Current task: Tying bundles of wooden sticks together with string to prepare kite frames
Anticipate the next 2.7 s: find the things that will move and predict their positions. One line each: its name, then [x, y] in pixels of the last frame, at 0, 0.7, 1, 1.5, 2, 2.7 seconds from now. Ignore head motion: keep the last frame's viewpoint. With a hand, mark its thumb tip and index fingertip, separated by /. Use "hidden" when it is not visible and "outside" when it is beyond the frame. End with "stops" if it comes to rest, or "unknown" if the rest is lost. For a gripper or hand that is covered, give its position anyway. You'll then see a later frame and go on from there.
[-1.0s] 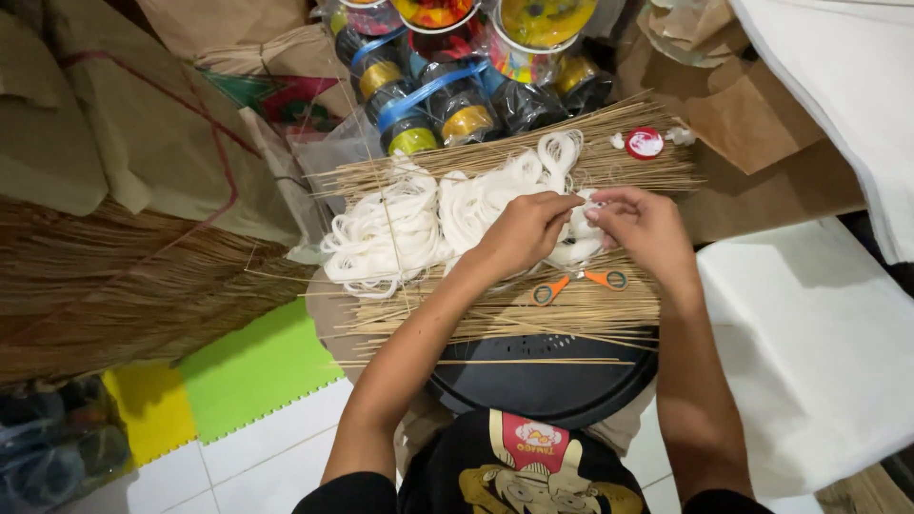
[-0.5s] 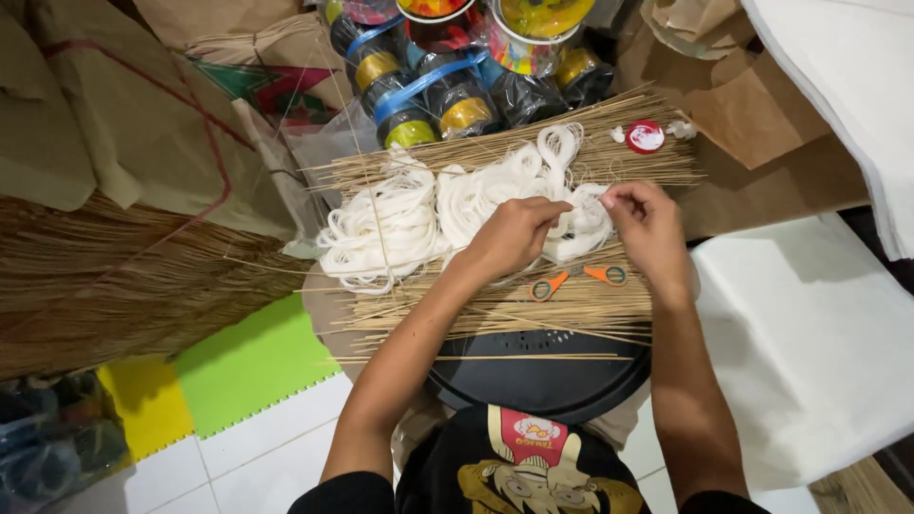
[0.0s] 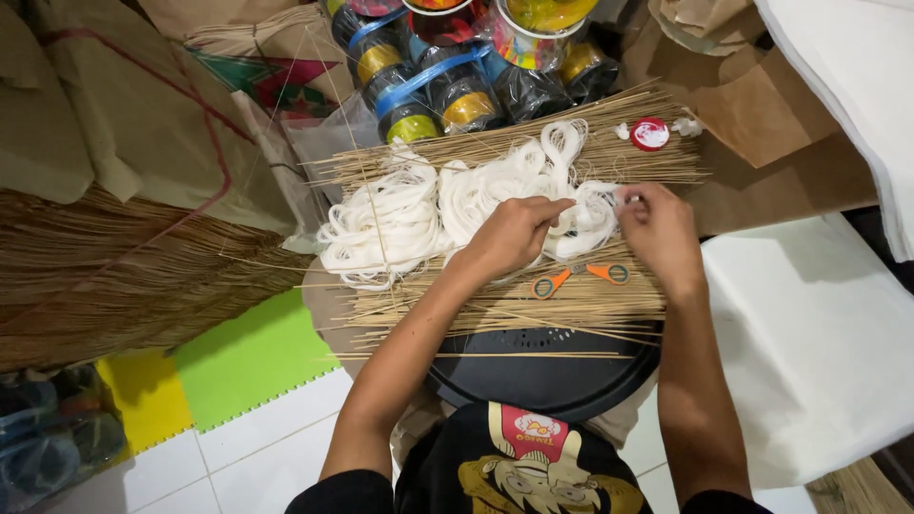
right hand: [621, 208]/[619, 188] [589, 213]/[583, 208] [585, 215]/[582, 210] [586, 216]/[585, 210] [588, 215]/[584, 214] [584, 214]/[578, 215]

